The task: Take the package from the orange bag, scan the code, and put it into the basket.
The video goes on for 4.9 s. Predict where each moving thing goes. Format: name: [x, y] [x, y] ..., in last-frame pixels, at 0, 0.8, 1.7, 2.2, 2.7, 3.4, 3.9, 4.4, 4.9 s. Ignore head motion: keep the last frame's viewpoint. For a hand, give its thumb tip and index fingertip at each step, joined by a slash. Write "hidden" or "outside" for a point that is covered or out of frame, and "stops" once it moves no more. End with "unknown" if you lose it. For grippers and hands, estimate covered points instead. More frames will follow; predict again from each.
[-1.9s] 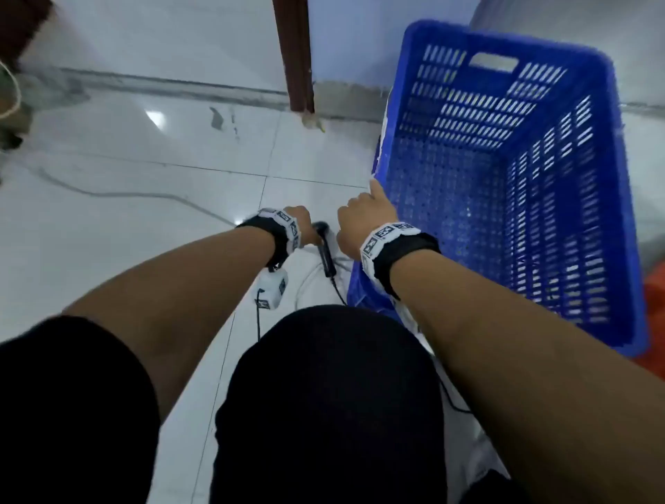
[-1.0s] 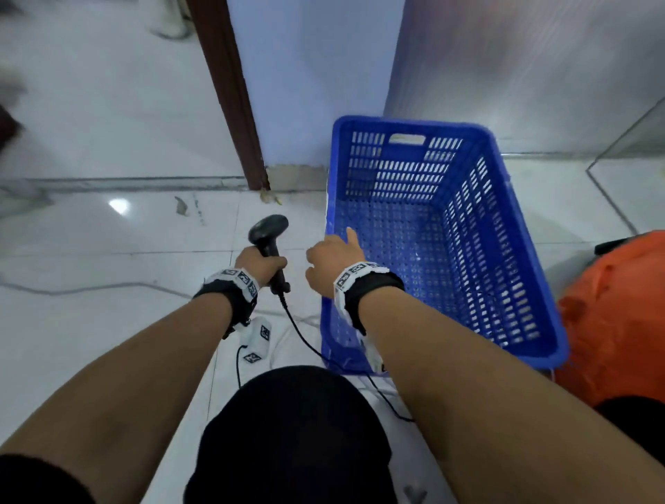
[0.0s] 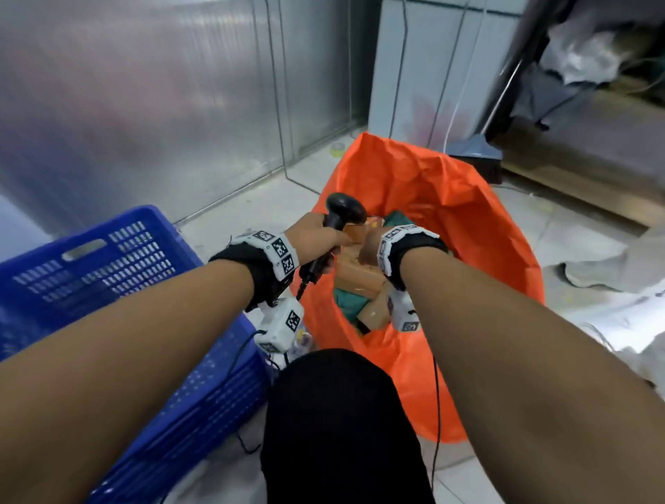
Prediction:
black barcode scanner: [335, 227] [329, 256] [15, 255] outside [10, 330] [45, 326] [52, 327] stops
small cardboard box with white label: [359, 279] [348, 268] [103, 240] [33, 320] [75, 275] [128, 293] [150, 295] [154, 294] [159, 295]
left hand: [342, 245]/[337, 244] [338, 271]/[334, 270] [50, 237]/[61, 247] [5, 347]/outside [45, 332]/[38, 337] [68, 334]/[65, 340] [81, 335]/[74, 338] [79, 337]/[74, 338] [81, 341]/[72, 342]
right hand: [369, 257]/[372, 252] [349, 288]/[362, 268] [165, 229]/[114, 196] [48, 324]/[90, 294] [92, 305]/[107, 280] [150, 291]/[148, 271] [172, 286]/[170, 281] [177, 285]/[172, 284] [175, 286]/[175, 274]

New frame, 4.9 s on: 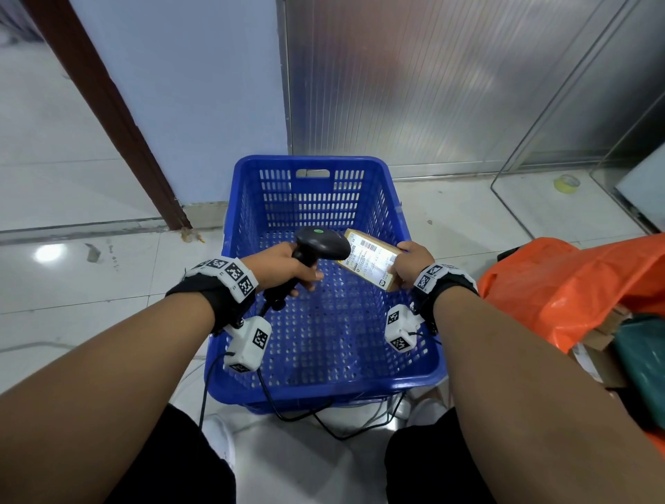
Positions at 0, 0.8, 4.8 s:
black barcode scanner: [312, 255] [306, 253] [627, 326]
small cardboard box with white label: [371, 260] [367, 273] hidden
left hand: [322, 276]/[315, 271] [316, 272]/[311, 269] outside/[629, 350]
right hand: [396, 263]/[392, 248] [383, 278]/[386, 273] [620, 332]/[642, 333]

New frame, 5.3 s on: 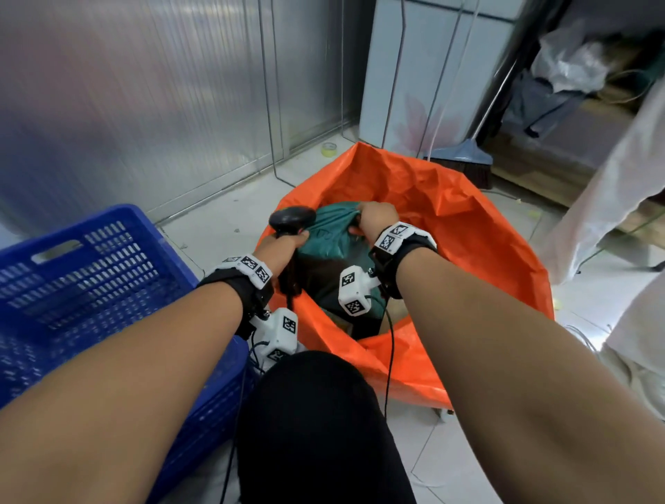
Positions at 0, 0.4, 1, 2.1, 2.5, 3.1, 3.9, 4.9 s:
black barcode scanner: [290, 234] [262, 184] outside outside outside outside outside outside
green plastic mailer with white label: [332, 231] [341, 192] outside outside outside outside outside outside
left hand: [313, 233]/[301, 238] [288, 179]/[283, 188] outside outside outside outside outside outside
right hand: [359, 209]/[358, 209] [392, 124]/[384, 126] outside outside outside [107, 286]/[139, 299] [116, 333]/[126, 344] [134, 307]/[102, 325]

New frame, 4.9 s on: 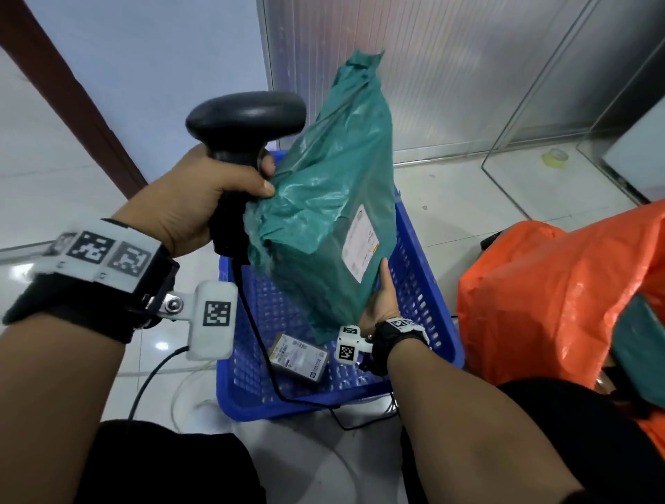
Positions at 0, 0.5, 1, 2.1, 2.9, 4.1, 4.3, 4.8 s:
black barcode scanner: [241, 151] [184, 143] [233, 184] [309, 232] [297, 242] [288, 273] stops
green plastic mailer with white label: [332, 208] [323, 169] [343, 199] [377, 243] [377, 251] [351, 286] [351, 287] [343, 284]
left hand: [272, 193]/[274, 173] [213, 164]/[214, 166] [241, 213]/[233, 220] [322, 263]/[314, 253] [309, 271]/[302, 262] [294, 301]/[288, 296] [298, 298]/[289, 293] [297, 292]/[286, 294]
right hand: [383, 261]/[347, 261] [409, 186]/[390, 193] [408, 198]/[410, 192] [422, 226]/[446, 196] [417, 233]/[441, 203] [367, 254]/[388, 220] [367, 255]/[388, 224] [343, 266]/[348, 220]

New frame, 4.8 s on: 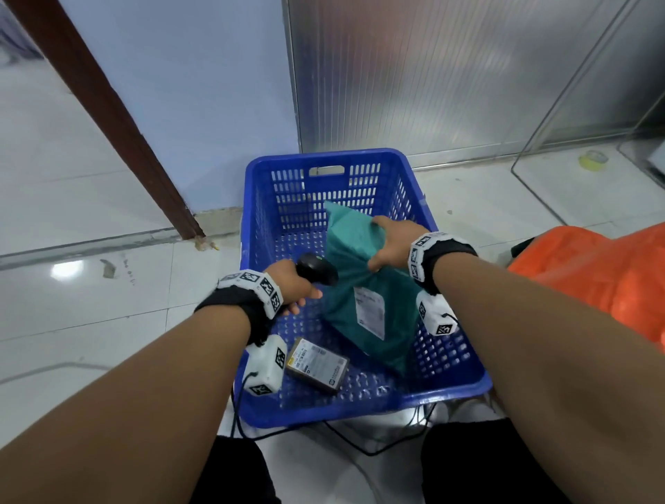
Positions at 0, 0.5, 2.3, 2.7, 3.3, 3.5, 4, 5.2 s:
black barcode scanner: [312, 272] [305, 271] [629, 303] [646, 307] [568, 181] [422, 191] [338, 205] [311, 198]
green plastic mailer with white label: [366, 289] [367, 312] stops
flat cardboard box with yellow sticker: hidden hidden hidden [574, 335] outside [626, 182] [443, 221] [369, 190]
left hand: [318, 296]/[307, 297] [311, 291]/[301, 296] [631, 327]/[606, 320] [653, 335]/[630, 329] [598, 210]/[559, 217] [455, 200]/[438, 216] [362, 205]/[356, 217] [344, 224]/[331, 214]
right hand: [367, 269]/[372, 222] [365, 269]/[353, 248] unknown

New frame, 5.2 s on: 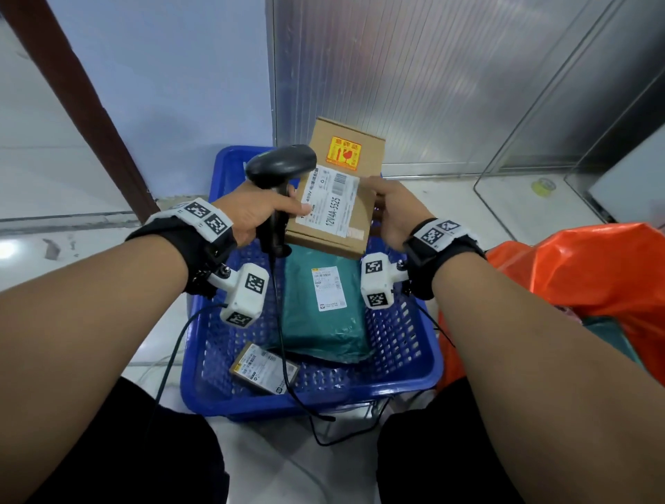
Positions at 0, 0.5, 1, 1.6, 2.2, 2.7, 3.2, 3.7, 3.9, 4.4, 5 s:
black barcode scanner: [277, 185] [296, 209] [309, 228] [312, 237] [309, 238] [521, 249] [547, 323] [620, 265] [609, 185] [309, 181] [316, 204]
flat cardboard box with yellow sticker: [337, 187] [371, 221] [377, 230] [388, 261] [281, 357] stops
narrow cardboard box with yellow sticker: [528, 405] [528, 405] [528, 405] [528, 405] [528, 405] [528, 405] [519, 396] [646, 350] outside [380, 230] [356, 228]
left hand: [308, 214]/[296, 203] [318, 230]/[316, 229] [324, 251]/[318, 251] [320, 265]/[315, 258] [317, 261]/[304, 261] [533, 278]/[514, 276] [579, 348]/[537, 333] [625, 294]/[611, 291] [623, 218]/[607, 218] [329, 201]/[320, 210] [331, 225]/[325, 229]
right hand: [360, 184]/[354, 190] [376, 217]/[386, 214] [383, 215]/[391, 221] [384, 238]/[398, 243] [342, 243]/[356, 244] [545, 278]/[538, 276] [513, 404]/[506, 378] [600, 335]/[602, 340] [641, 256]/[639, 261] [388, 236]/[389, 232] [363, 224]/[371, 226]

